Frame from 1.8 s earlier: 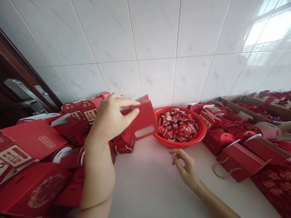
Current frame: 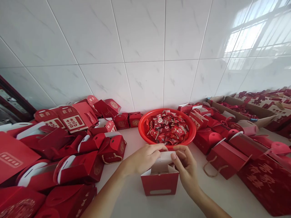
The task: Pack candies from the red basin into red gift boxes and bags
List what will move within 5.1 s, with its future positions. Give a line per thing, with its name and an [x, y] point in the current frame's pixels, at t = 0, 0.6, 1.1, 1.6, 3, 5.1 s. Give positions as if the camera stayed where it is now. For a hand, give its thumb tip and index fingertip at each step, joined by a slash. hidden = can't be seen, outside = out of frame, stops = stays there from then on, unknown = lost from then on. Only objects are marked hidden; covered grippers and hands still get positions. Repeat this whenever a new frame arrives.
red gift box with oval window: [160, 179] [160, 167] stops
left hand: [160, 152]/[170, 155] [156, 124]/[157, 125] [153, 135]/[159, 134] [158, 139]/[157, 135] [163, 148]/[160, 144] unknown
right hand: [173, 153]/[172, 154] [176, 149]/[171, 146] [184, 127]/[180, 128] [169, 120]/[168, 123] stops

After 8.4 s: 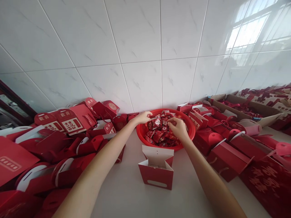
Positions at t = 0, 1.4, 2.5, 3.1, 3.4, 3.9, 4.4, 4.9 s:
orange-red candy packet: hidden [154, 119] [170, 119] [170, 121] [170, 121] [173, 119] [171, 119] [170, 121]
right hand: [169, 123]/[166, 124] [168, 124]/[165, 124] [168, 121]/[170, 122] [169, 121]/[173, 122] [169, 121]/[172, 121] stops

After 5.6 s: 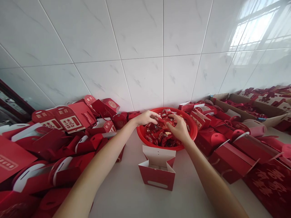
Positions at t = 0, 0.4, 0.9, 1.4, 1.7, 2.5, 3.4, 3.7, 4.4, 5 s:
handful of red and white wrapped candies: hidden hidden hidden hidden hidden [177, 123] [170, 121] [173, 119] stops
left hand: [158, 124]/[162, 121] [163, 119]/[162, 124] [159, 126]/[161, 127] [157, 126]/[157, 120] [162, 118]/[160, 117] unknown
right hand: [168, 123]/[167, 117] [173, 123]/[168, 119] [169, 134]/[168, 132] [170, 135]/[172, 134] [171, 121]/[175, 121] [172, 117]/[177, 117] [172, 114]/[173, 116] [176, 113]/[177, 115] stops

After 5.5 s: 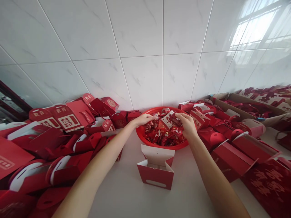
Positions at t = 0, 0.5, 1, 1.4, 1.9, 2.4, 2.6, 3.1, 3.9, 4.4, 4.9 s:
red gift box with oval window: [156, 171] [156, 171] [156, 171] [156, 171] [156, 171] [156, 171] [157, 171] [159, 173] [159, 174] [159, 175] [160, 176]
handful of red and white wrapped candies: [171, 120] [170, 120] [170, 120] [170, 120] [163, 123] [178, 125] [171, 150] [164, 156] [159, 156] [160, 162] [161, 167]
left hand: [160, 118]/[156, 122] [158, 126]/[156, 126] [154, 130]/[156, 123] [153, 118]/[152, 112] [157, 120]/[155, 111] [149, 151]/[153, 152] [148, 165]/[156, 154] [153, 166]/[162, 160] [153, 168]/[157, 158] [152, 168]/[156, 164] [151, 164]/[153, 166]
right hand: [174, 113]/[175, 115] [172, 114]/[173, 116] [172, 113]/[173, 115] [173, 112]/[173, 115] [166, 114]/[166, 119] [178, 117]/[181, 121] [168, 144]/[176, 150] [165, 154]/[166, 160] [151, 154]/[152, 160] [151, 166]/[153, 172] [156, 164]/[160, 172]

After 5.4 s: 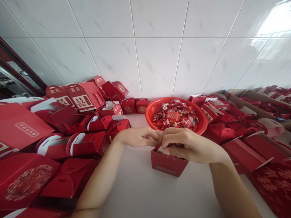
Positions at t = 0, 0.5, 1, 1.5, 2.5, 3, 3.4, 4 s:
red gift box with oval window: [169, 162] [169, 160] [168, 160] [169, 160] [159, 133] [161, 134] [166, 140] [166, 143]
handful of red and white wrapped candies: [171, 148] [179, 136] [170, 144] [171, 146] [160, 150] [161, 150] [166, 155] [165, 157]
left hand: [167, 148]/[163, 158] [164, 151]/[167, 151] [161, 153]/[169, 149] [161, 154]/[170, 147] [148, 112]/[152, 107] [153, 111]/[146, 92] [158, 115]/[153, 107] [161, 119]/[153, 117]
right hand: [164, 152]/[167, 159] [170, 135]/[171, 141] [167, 138]/[165, 145] [167, 136]/[167, 145] [169, 119]/[162, 111] [172, 116]/[167, 109] [177, 114]/[173, 106] [174, 118]/[174, 116]

